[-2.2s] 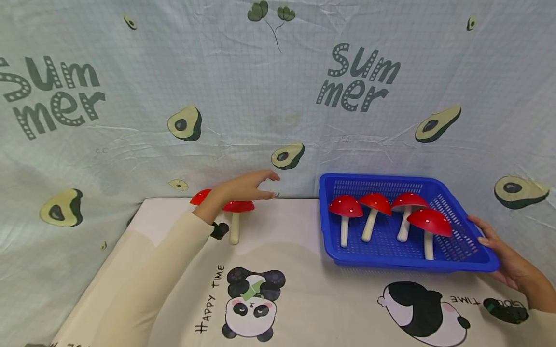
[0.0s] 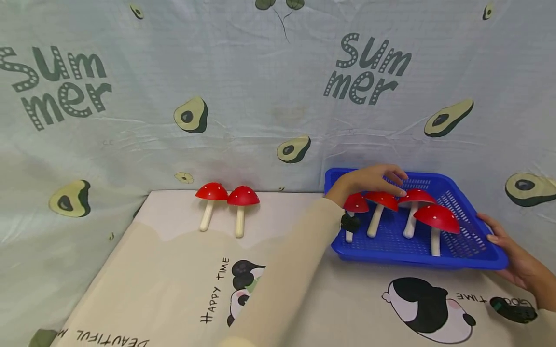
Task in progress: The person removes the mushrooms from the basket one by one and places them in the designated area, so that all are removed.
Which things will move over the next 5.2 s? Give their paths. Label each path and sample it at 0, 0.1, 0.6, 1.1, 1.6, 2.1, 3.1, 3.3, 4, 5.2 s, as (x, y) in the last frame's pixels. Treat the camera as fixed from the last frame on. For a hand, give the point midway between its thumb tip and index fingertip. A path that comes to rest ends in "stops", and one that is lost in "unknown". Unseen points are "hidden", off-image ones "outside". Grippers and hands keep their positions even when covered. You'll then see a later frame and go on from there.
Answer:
red-capped toy mushroom with white stem: (436, 225) (436, 225) (436, 225) (439, 221) (441, 225) (437, 224) (424, 208) (420, 206) (385, 188) (328, 202)
left hand: (401, 188) (406, 190) (425, 198) (440, 213) (441, 216) (442, 215) (433, 199) (427, 195) (398, 183) (342, 196)

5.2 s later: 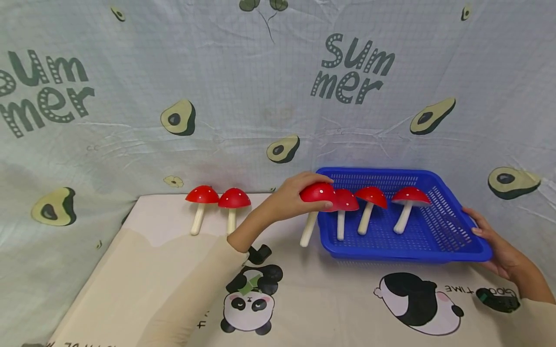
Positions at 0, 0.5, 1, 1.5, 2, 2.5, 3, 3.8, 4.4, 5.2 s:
red-capped toy mushroom with white stem: (315, 200) (300, 206) (285, 201) (277, 202) (271, 203) (270, 203) (271, 203) stops
left hand: (327, 194) (309, 196) (290, 191) (280, 191) (274, 194) (272, 195) (273, 196) (274, 199) stops

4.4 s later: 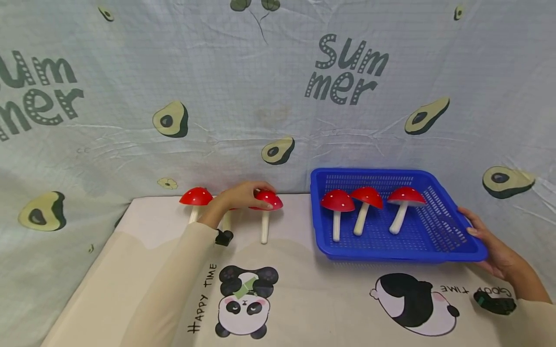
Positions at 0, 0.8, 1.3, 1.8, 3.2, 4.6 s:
left hand: (270, 200) (268, 204) (265, 203) (265, 200) (331, 187) (346, 183)

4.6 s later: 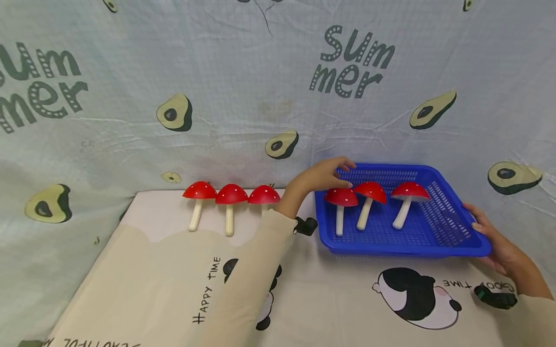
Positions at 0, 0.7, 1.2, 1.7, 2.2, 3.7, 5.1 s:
red-capped toy mushroom with white stem: (341, 203) (341, 203) (344, 206) (346, 204) (352, 187) (323, 184) (268, 205)
left hand: (350, 178) (349, 190) (347, 197) (355, 196) (360, 180) (329, 173) (274, 194)

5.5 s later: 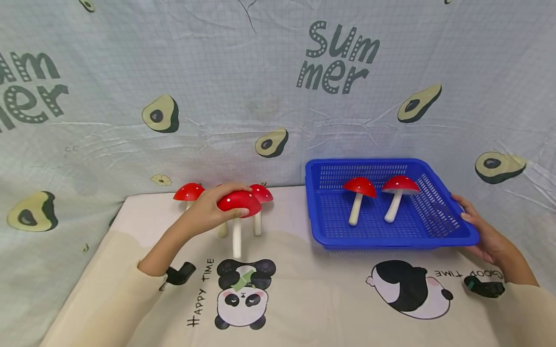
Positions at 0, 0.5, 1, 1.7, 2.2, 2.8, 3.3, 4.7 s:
red-capped toy mushroom with white stem: (238, 212) (223, 212) (207, 218) (188, 222) (178, 227) (172, 231) (171, 237) (169, 246)
left hand: (246, 202) (231, 202) (214, 205) (197, 212) (184, 215) (176, 218) (175, 224) (174, 233)

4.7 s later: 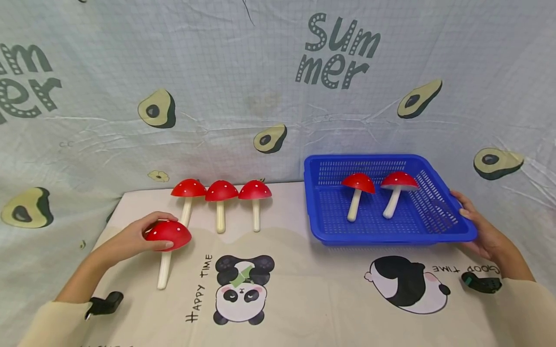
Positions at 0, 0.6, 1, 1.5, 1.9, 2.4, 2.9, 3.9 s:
left hand: (172, 230) (171, 233) (171, 233) (170, 233) (168, 230) (163, 222) (176, 213) (201, 213)

